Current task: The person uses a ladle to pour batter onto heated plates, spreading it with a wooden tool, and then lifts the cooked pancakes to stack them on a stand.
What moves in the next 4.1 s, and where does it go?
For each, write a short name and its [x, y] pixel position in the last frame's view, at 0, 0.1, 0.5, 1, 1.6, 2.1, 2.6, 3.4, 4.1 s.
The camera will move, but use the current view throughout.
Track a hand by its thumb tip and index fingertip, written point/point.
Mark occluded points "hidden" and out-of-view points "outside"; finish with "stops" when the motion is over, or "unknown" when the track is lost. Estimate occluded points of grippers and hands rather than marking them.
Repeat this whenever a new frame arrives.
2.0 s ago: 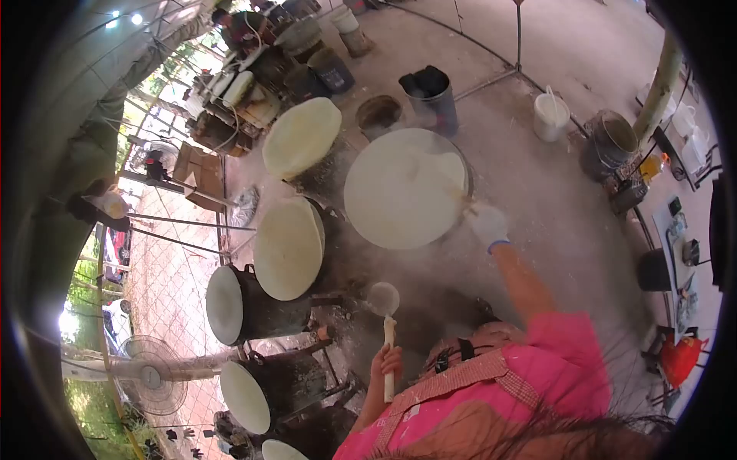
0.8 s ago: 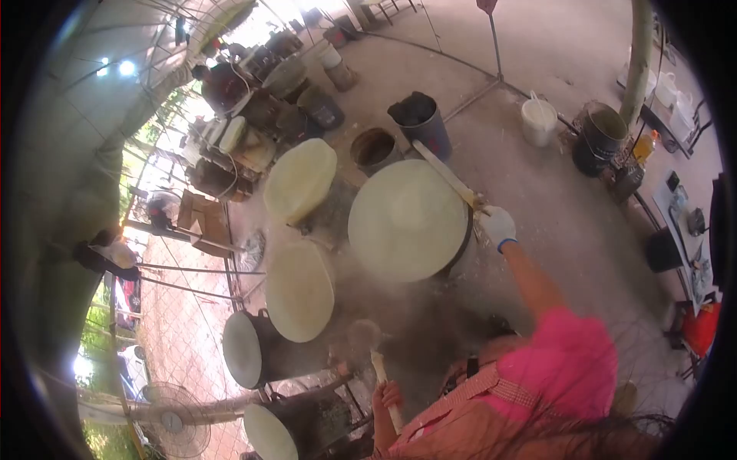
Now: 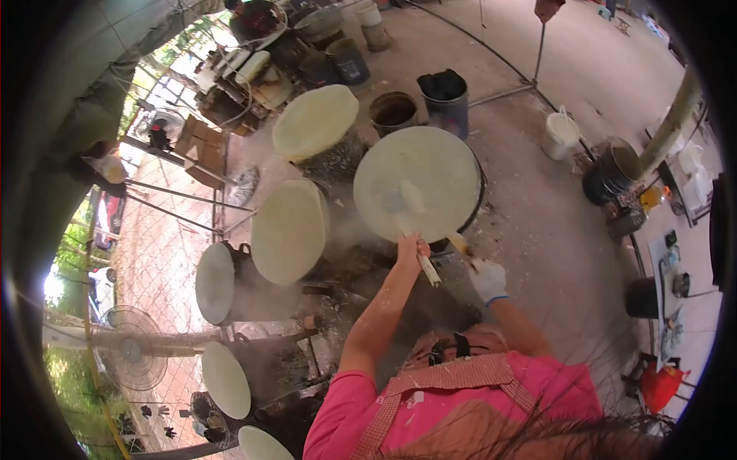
metal ladle with batter-coated handle: [408, 230] [394, 246] [347, 309] [399, 445] [492, 459] hidden outside [203, 328] [181, 286]
long flat wooden spreader: [449, 232] [438, 230] [371, 242] [340, 404] outside outside outside [230, 270] [211, 269]
left hand: [416, 233]/[414, 238] [391, 244]/[391, 258] [346, 322]/[348, 336] [406, 442]/[411, 440] [491, 457]/[495, 455] unknown
right hand: [474, 269]/[478, 270] [471, 277]/[476, 277] [426, 286]/[427, 278] [360, 366]/[361, 361] outside outside outside [257, 264]/[262, 257] [227, 275]/[231, 269]

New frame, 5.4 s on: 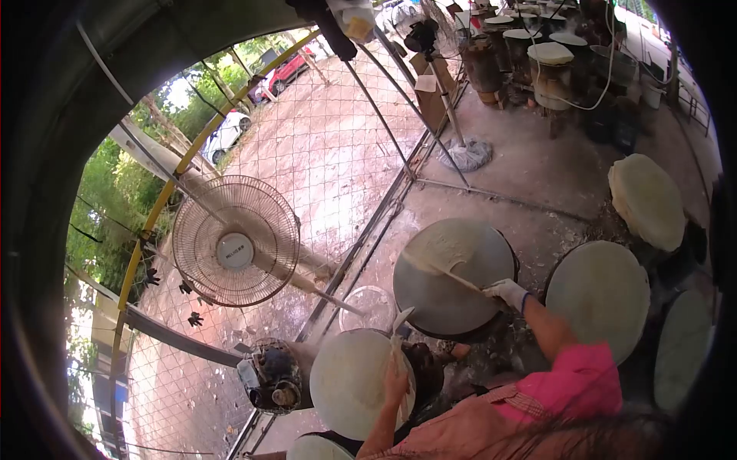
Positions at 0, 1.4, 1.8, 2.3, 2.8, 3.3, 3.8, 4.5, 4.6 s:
metal ladle with batter-coated handle: [396, 343] [387, 399] [390, 409] [379, 422] [370, 440] [378, 439] [399, 423] [407, 418] [402, 418]
long flat wooden spreader: [451, 276] [456, 263] [466, 293] [518, 309] [486, 341] [476, 322] [482, 335] [494, 234] [492, 273]
left hand: [405, 373]/[393, 354] [408, 418]/[385, 406] [412, 425]/[390, 416] [397, 441]/[378, 427] outside/[368, 442] outside [398, 441]/[393, 452] [408, 442]/[401, 449] [404, 443]/[398, 450]
right hand: [489, 290]/[487, 288] [489, 264]/[482, 262] [513, 268]/[509, 268] [576, 309]/[571, 307] [499, 369]/[504, 365] [488, 347]/[493, 342] [504, 353]/[508, 349] [507, 266]/[510, 264] [500, 290]/[503, 285]

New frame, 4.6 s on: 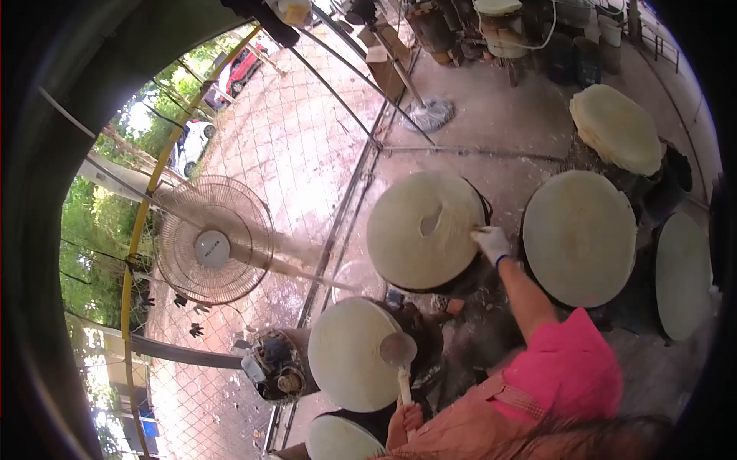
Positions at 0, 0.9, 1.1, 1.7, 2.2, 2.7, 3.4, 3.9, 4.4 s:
metal ladle with batter-coated handle: [404, 382] [388, 343] [390, 306] [404, 337] [468, 379] [515, 401] [494, 438] [462, 431] [492, 399]
long flat wooden spreader: [461, 219] [457, 237] [468, 237] [442, 287] [517, 303] [628, 330] [636, 190] [605, 166] [618, 57]
large thin round pancake: [579, 238] [579, 238] [579, 238] [579, 238] [579, 238] [579, 238] [575, 236] [583, 237] [628, 157]
left hand: [411, 407]/[407, 415] [392, 356]/[389, 366] [393, 314]/[392, 322] [416, 338]/[419, 350] [465, 388]/[466, 407] [509, 410]/[507, 425] [489, 445]/[491, 459] [462, 439]/[463, 452] [494, 408]/[496, 421]
right hand: [472, 234]/[475, 229] [493, 246]/[497, 242] [503, 252]/[507, 247] [504, 320]/[509, 316] [567, 346]/[570, 334] [645, 382]/[652, 373] [632, 236]/[634, 237] [628, 234]/[631, 226] [653, 100]/[651, 97]

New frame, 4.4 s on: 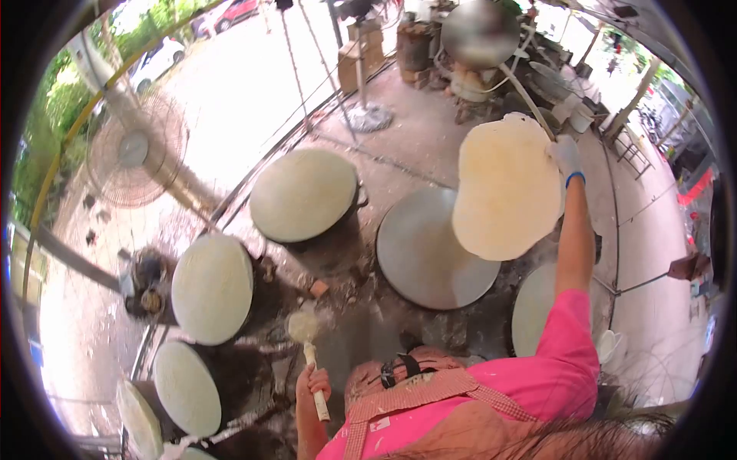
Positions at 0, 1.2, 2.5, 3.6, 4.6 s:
metal ladle with batter-coated handle: [310, 354] [322, 394] outside outside outside
long flat wooden spreader: [529, 101] [388, 220] outside [127, 456] outside
large thin round pancake: outside outside outside [101, 404] [138, 419]
left hand: [311, 364]/[310, 377] [328, 401]/[337, 413] outside outside outside
right hand: [551, 144]/[552, 143] [404, 231]/[401, 225] [192, 452]/[193, 449] [114, 435]/[113, 434] outside

